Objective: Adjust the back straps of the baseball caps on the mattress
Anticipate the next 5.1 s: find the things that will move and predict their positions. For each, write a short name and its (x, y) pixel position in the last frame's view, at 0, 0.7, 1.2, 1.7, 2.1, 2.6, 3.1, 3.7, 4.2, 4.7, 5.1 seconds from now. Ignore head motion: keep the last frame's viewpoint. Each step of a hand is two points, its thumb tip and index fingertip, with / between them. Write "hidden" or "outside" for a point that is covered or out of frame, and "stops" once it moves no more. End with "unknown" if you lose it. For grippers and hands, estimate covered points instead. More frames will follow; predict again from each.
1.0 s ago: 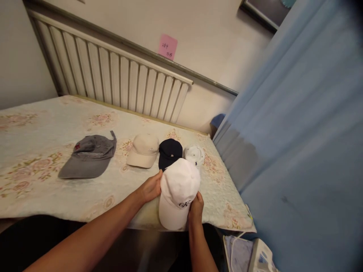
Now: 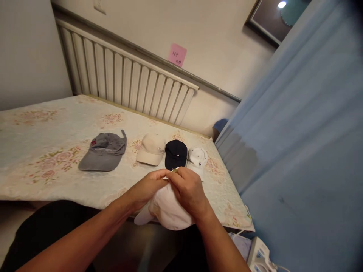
white CK baseball cap: (169, 207) (171, 215) (165, 216) (151, 223) (145, 207) (106, 138) (102, 142) (98, 144) stops
beige baseball cap: (151, 149) (151, 149) (151, 149) (151, 149) (151, 149) (151, 149) (151, 149) (152, 183) (163, 190) (165, 200) (168, 207)
left hand: (175, 183)/(178, 180) (172, 184)/(174, 184) (163, 173)/(162, 175) (137, 181)/(146, 186) (131, 224)/(142, 204) (101, 142)/(100, 136) (96, 154)/(96, 151) (132, 161)/(136, 159) (149, 168)/(154, 168) (165, 185)/(173, 179) (167, 193)/(173, 186)
right hand: (171, 178)/(167, 179) (180, 178)/(172, 174) (185, 183)/(174, 188) (183, 184)/(183, 179) (180, 175)/(178, 172) (162, 177)/(163, 179) (151, 160)/(154, 162) (163, 203)/(164, 196) (192, 179)/(195, 177) (166, 183)/(161, 182) (170, 187)/(169, 191)

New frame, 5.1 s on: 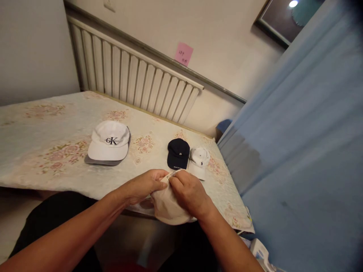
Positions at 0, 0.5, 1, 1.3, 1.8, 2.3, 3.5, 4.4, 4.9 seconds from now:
beige baseball cap: (170, 203) (169, 209) (168, 211) (163, 204) (162, 194) (141, 149) (113, 137) stops
black baseball cap: (178, 153) (178, 153) (178, 153) (178, 153) (178, 153) (178, 153) hidden (162, 176) (170, 194)
left hand: (171, 188)/(176, 182) (170, 183)/(173, 184) (168, 180)/(167, 181) (162, 169)/(160, 172) (143, 203)/(154, 188) (116, 146)/(115, 142) (121, 155)/(119, 149) (154, 163)/(156, 160) (168, 179)/(177, 173)
right hand: (173, 183)/(172, 187) (178, 175)/(179, 177) (182, 178)/(179, 182) (175, 190)/(173, 188) (172, 164)/(174, 165) (176, 136)/(178, 133) unknown

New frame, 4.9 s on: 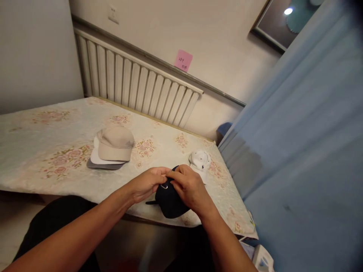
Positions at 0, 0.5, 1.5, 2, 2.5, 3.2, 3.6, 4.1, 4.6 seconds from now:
black baseball cap: (171, 198) (176, 207) (159, 213) (151, 191) (140, 145) (118, 136) (117, 134) (117, 136) (115, 138)
white baseball cap with polo logo: (200, 163) (200, 163) (200, 163) (200, 163) (200, 163) (200, 163) (198, 162) (194, 168) (175, 180)
left hand: (169, 183)/(178, 176) (170, 196)/(183, 182) (160, 180)/(157, 178) (139, 187)/(151, 178) (124, 151)/(128, 140) (116, 135)/(108, 127) (127, 152)/(133, 150) (120, 156)/(126, 154) (162, 167)/(165, 168)
right hand: (173, 179)/(166, 176) (180, 177)/(179, 183) (173, 196)/(173, 202) (166, 182)/(167, 180) (174, 141)/(172, 142) (197, 175)/(199, 177) (201, 178)/(201, 179) (199, 185)/(199, 184) (184, 199)/(183, 193)

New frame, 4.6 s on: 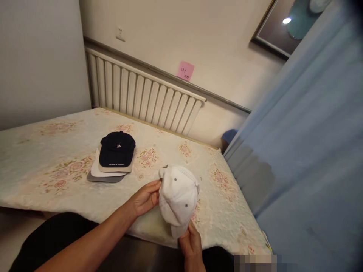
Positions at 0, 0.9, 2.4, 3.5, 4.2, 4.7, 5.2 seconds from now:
white baseball cap with polo logo: (178, 198) (169, 235) (167, 251) (157, 248) (156, 233) (130, 145) (112, 146)
left hand: (164, 183)/(167, 183) (171, 183)/(179, 189) (179, 205)/(178, 212) (167, 194)/(165, 202) (137, 242)/(152, 225) (122, 139)/(129, 134) (100, 134)/(93, 137)
right hand: (188, 217)/(187, 210) (174, 205)/(167, 202) (185, 197)/(186, 197) (179, 209)/(176, 211) (191, 176)/(193, 184) (182, 185)/(183, 190) (179, 198)/(177, 198)

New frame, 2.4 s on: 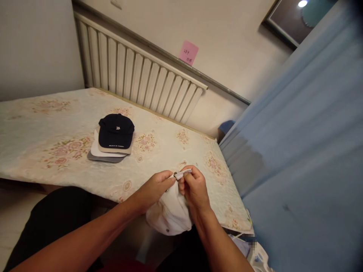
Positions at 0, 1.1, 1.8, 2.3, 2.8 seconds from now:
white baseball cap with polo logo: (170, 209) (162, 209) (162, 202) (134, 129) (112, 130)
left hand: (179, 180)/(177, 186) (168, 171)/(165, 177) (140, 209)/(152, 198) (123, 119)/(129, 115) (98, 115)/(90, 117)
right hand: (184, 174)/(184, 174) (178, 184)/(175, 186) (189, 158)/(190, 165) (180, 167)/(180, 172) (175, 179)/(174, 180)

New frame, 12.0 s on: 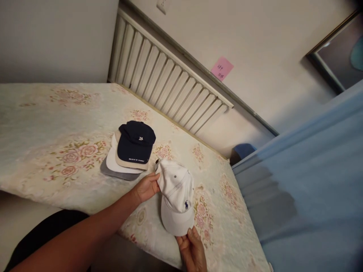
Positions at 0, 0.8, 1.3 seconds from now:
right hand: (189, 227)/(188, 218) (192, 223)/(193, 216) (198, 223)/(198, 219)

